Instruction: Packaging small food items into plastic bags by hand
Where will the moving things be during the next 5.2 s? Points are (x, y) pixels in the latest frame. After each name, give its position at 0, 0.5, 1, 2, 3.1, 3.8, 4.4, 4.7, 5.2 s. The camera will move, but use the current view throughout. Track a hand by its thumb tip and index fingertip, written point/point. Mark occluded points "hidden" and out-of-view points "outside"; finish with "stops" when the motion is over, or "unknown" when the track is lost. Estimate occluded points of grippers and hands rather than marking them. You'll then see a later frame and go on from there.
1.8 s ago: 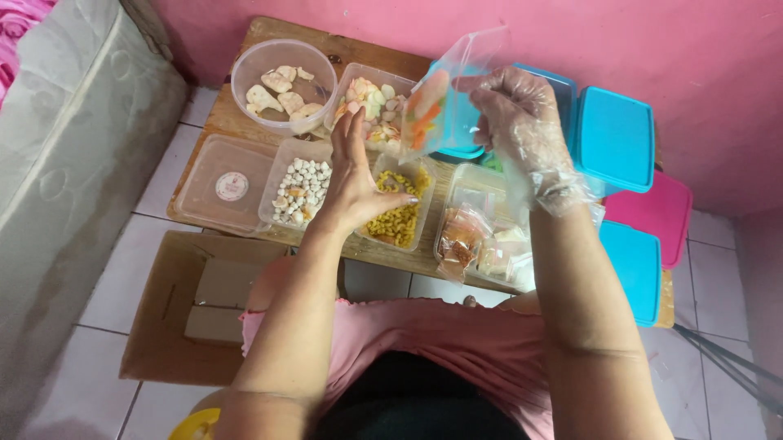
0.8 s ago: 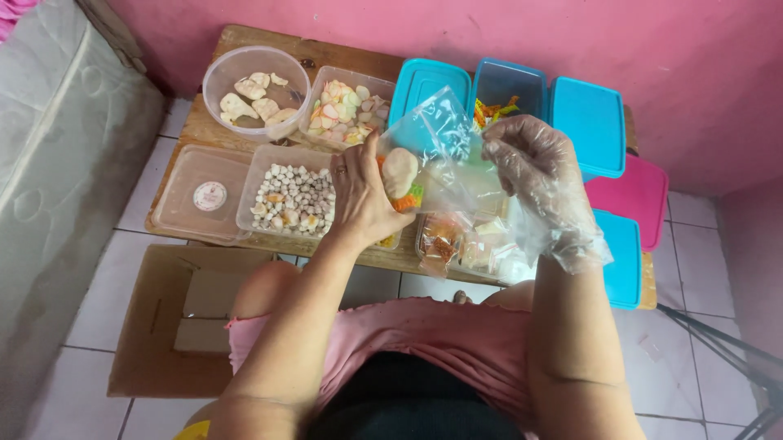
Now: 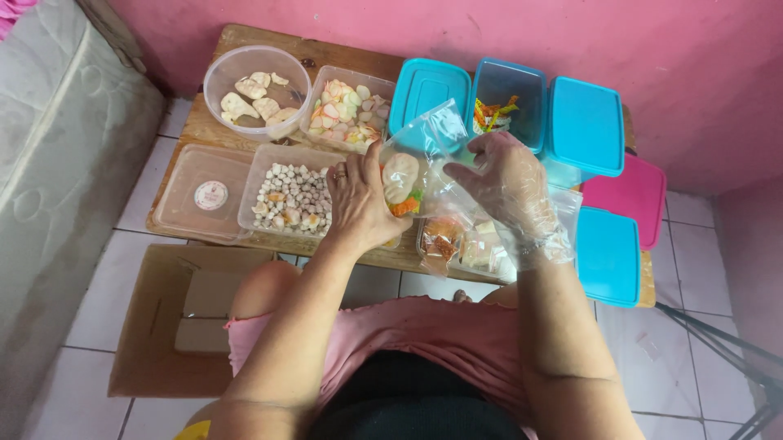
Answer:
clear zip bag of colorful crackers: (425, 167) (419, 176) (421, 179) (412, 169) (407, 177) (390, 164) (380, 169) (375, 169) (374, 173)
small packet of white balls: hidden hidden hidden (445, 178) (444, 190) (472, 156) (444, 159) (440, 159) (426, 166)
left hand: (402, 221)/(376, 139) (392, 225)/(373, 141) (393, 230)/(375, 145) (389, 224)/(364, 144) (381, 224)/(361, 145) (365, 217)/(334, 141) (355, 217)/(329, 138) (350, 216)/(322, 136) (344, 219)/(318, 138)
right hand: (449, 167)/(471, 149) (446, 173)/(460, 168) (484, 151)/(463, 132) (457, 152)/(450, 146) (451, 186)/(446, 153) (483, 158)/(484, 135) (452, 158)/(455, 137) (446, 162)/(447, 139) (417, 179)/(424, 149)

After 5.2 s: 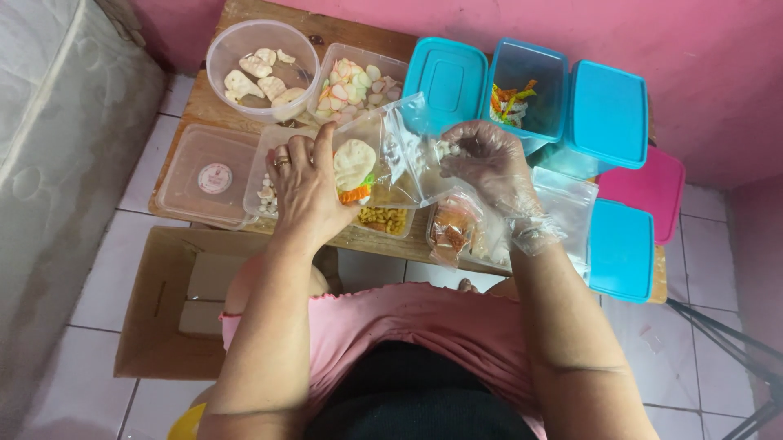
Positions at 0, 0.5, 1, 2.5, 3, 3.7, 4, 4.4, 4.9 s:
clear zip bag of colorful crackers: (385, 159) (386, 172) (389, 177) (360, 143) (347, 133) (351, 130) (352, 135) (375, 155) (382, 167)
small packet of white balls: (440, 153) (420, 189) (408, 198) (362, 180) (349, 172) (356, 173) (355, 177) (377, 190) (385, 200)
left hand: (353, 206)/(327, 120) (353, 210)/(339, 126) (356, 216)/(350, 137) (338, 199)/(302, 115) (326, 195)/(283, 115) (331, 193)/(288, 111) (330, 196)/(289, 116) (352, 206)/(324, 125) (367, 214)/(337, 118)
right hand: (430, 167)/(439, 135) (415, 192)/(412, 173) (422, 183)/(413, 165) (469, 160)/(459, 152) (444, 172)/(447, 172) (385, 202)/(386, 201) (390, 160)/(382, 162) (410, 170)/(414, 137) (401, 193)/(399, 185)

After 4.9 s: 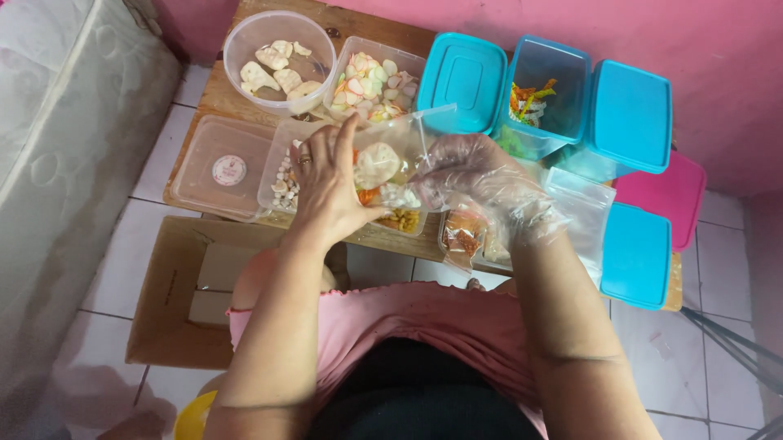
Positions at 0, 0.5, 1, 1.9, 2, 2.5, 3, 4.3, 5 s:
clear zip bag of colorful crackers: (398, 163) (418, 135) (399, 135) (389, 126) (384, 114) (351, 87) (357, 90) (389, 126) (410, 156)
small packet of white balls: (399, 196) (431, 171) (416, 174) (405, 167) (394, 158) (364, 125) (379, 125) (405, 172) (415, 197)
small packet of yellow macaroni: hidden hidden hidden hidden hidden hidden hidden (482, 119) (459, 158)
left hand: (380, 209)/(354, 110) (348, 166)/(351, 152) (363, 169)/(366, 145) (341, 153)/(351, 140) (326, 154)/(339, 136) (301, 130)/(316, 130) (317, 132)/(325, 127) (346, 155)/(350, 146) (366, 179)/(368, 164)
right hand: (416, 189)/(414, 181) (476, 142)/(486, 130) (463, 146)/(472, 116) (504, 107)/(502, 109) (548, 92)/(530, 99) (403, 154)/(410, 149) (441, 148)/(441, 147) (487, 128)/(490, 109) (482, 165)/(464, 140)

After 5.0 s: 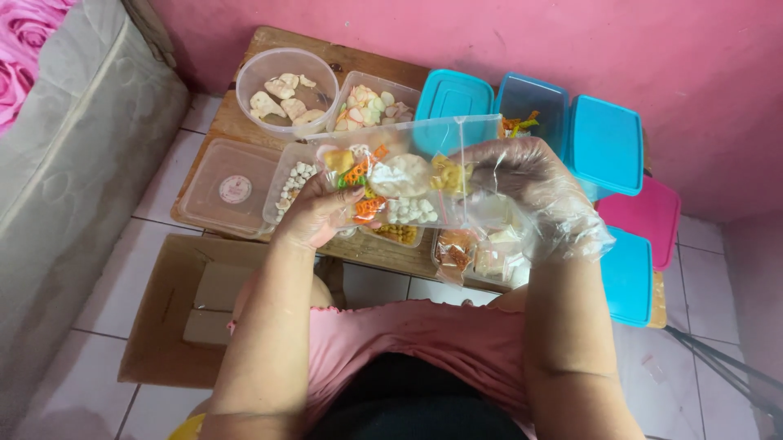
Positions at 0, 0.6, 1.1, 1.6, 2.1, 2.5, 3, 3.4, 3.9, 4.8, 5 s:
clear zip bag of colorful crackers: (406, 174) (405, 181) (401, 181) (403, 178) (407, 182) (414, 171) (378, 124) (388, 123) (387, 122) (388, 124) (401, 130)
small packet of white balls: (411, 210) (404, 217) (402, 214) (402, 211) (404, 217) (409, 205) (383, 159) (394, 159) (393, 158) (398, 163) (407, 176)
small packet of yellow macaroni: (450, 175) (432, 187) (422, 189) (410, 178) (393, 178) (394, 167) (349, 132) (360, 129) (362, 129) (369, 131) (382, 143)
sachet of red chili powder: (454, 254) (454, 254) (454, 254) (454, 254) (454, 254) (454, 254) (454, 254) (454, 254) (452, 245) (514, 190) (555, 163)
left hand: (366, 194)/(367, 180) (374, 201)/(369, 181) (368, 204)/(360, 184) (382, 195)/(371, 176) (379, 201)/(375, 188) (370, 179)/(375, 177) (326, 152)/(338, 150) (332, 153)/(343, 149) (334, 154)/(344, 150) (341, 155)/(348, 148) (354, 162)/(358, 153)
right hand: (471, 181)/(455, 158) (451, 190)/(430, 175) (435, 190)/(422, 175) (433, 172)/(427, 164) (443, 192)/(418, 162) (485, 152)/(471, 139) (488, 222)/(487, 218) (481, 221)/(481, 217) (445, 264)/(455, 242) (513, 188)/(501, 173) (548, 171)/(550, 132)

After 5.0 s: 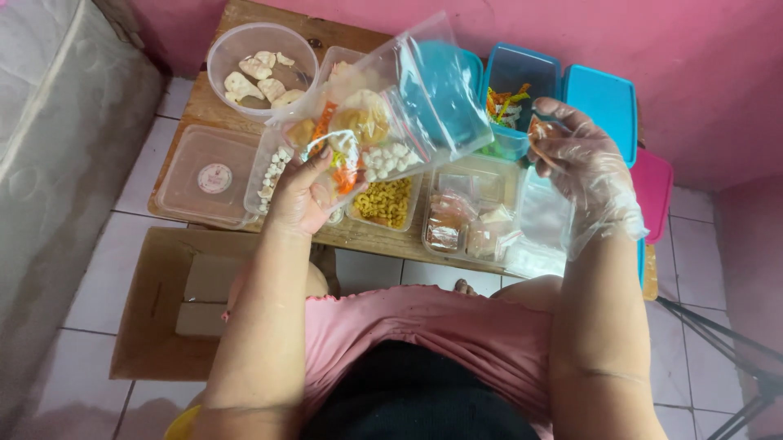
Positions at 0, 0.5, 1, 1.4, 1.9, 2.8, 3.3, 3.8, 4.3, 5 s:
clear zip bag of colorful crackers: (382, 110) (410, 162) (415, 167) (415, 168) (419, 172) (423, 166) (408, 133) (401, 129) (401, 136) (413, 152)
small packet of white balls: (390, 159) (408, 198) (414, 202) (414, 205) (416, 209) (417, 205) (400, 181) (393, 180) (395, 184) (412, 192)
small packet of yellow macaroni: (362, 125) (394, 162) (401, 167) (402, 170) (403, 174) (394, 169) (368, 144) (363, 142) (366, 146) (391, 156)
sachet of red chili powder: (542, 141) (520, 167) (473, 162) (466, 169) (479, 173) (447, 162) (417, 135) (399, 128) (398, 135) (429, 150)
left hand: (333, 146)/(337, 136) (374, 170)/(375, 165) (374, 182)/(378, 173) (380, 187)/(384, 173) (378, 189)/(383, 179) (372, 177)/(382, 173) (343, 163)/(354, 155) (336, 162)/(346, 150) (340, 166)/(350, 153) (360, 177)/(371, 156)
right hand: (537, 148)/(539, 106) (490, 174)/(493, 140) (479, 145)/(492, 135) (474, 161)/(470, 135) (462, 161)/(459, 148) (519, 142)/(489, 135) (485, 223)/(486, 194) (490, 160)/(496, 166) (499, 197)/(509, 190) (548, 153)/(558, 113)

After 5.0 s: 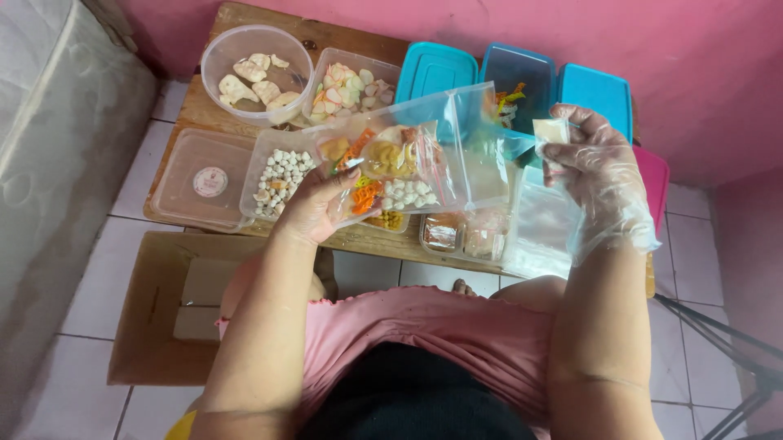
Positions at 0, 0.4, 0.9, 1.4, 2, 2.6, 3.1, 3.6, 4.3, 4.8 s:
clear zip bag of colorful crackers: (410, 153) (420, 176) (419, 181) (414, 165) (436, 186) (398, 242) (396, 247) (401, 236) (401, 233) (395, 240)
small packet of white balls: (409, 193) (416, 211) (415, 216) (413, 203) (452, 221) (429, 263) (427, 269) (423, 253) (428, 253) (423, 261)
small packet of yellow macaroni: (388, 156) (398, 174) (399, 181) (395, 169) (430, 196) (400, 260) (398, 263) (393, 250) (399, 251) (395, 257)
sachet of red chili powder: (425, 152) (437, 175) (439, 182) hidden hidden hidden hidden hidden hidden hidden
sachet of pale seasoning powder: (551, 134) (489, 161) (444, 169) (441, 160) (465, 187) hidden hidden hidden hidden hidden
left hand: (356, 178)/(368, 158) (373, 187)/(382, 180) (382, 193)/(378, 200) (369, 174)/(380, 172) (373, 183)/(370, 152) (417, 249)/(419, 236) (419, 247)/(423, 235) (419, 226)/(421, 221) (416, 230)/(421, 223) (419, 220)/(420, 236)
right hand: (545, 153)/(554, 113) (480, 178)/(489, 148) (462, 186)/(446, 155) (517, 148)/(493, 142) (505, 184)/(489, 170) (431, 227)/(433, 216) (412, 241)/(387, 218) (439, 211)/(438, 188) (422, 216)/(418, 202) (426, 236)/(419, 221)

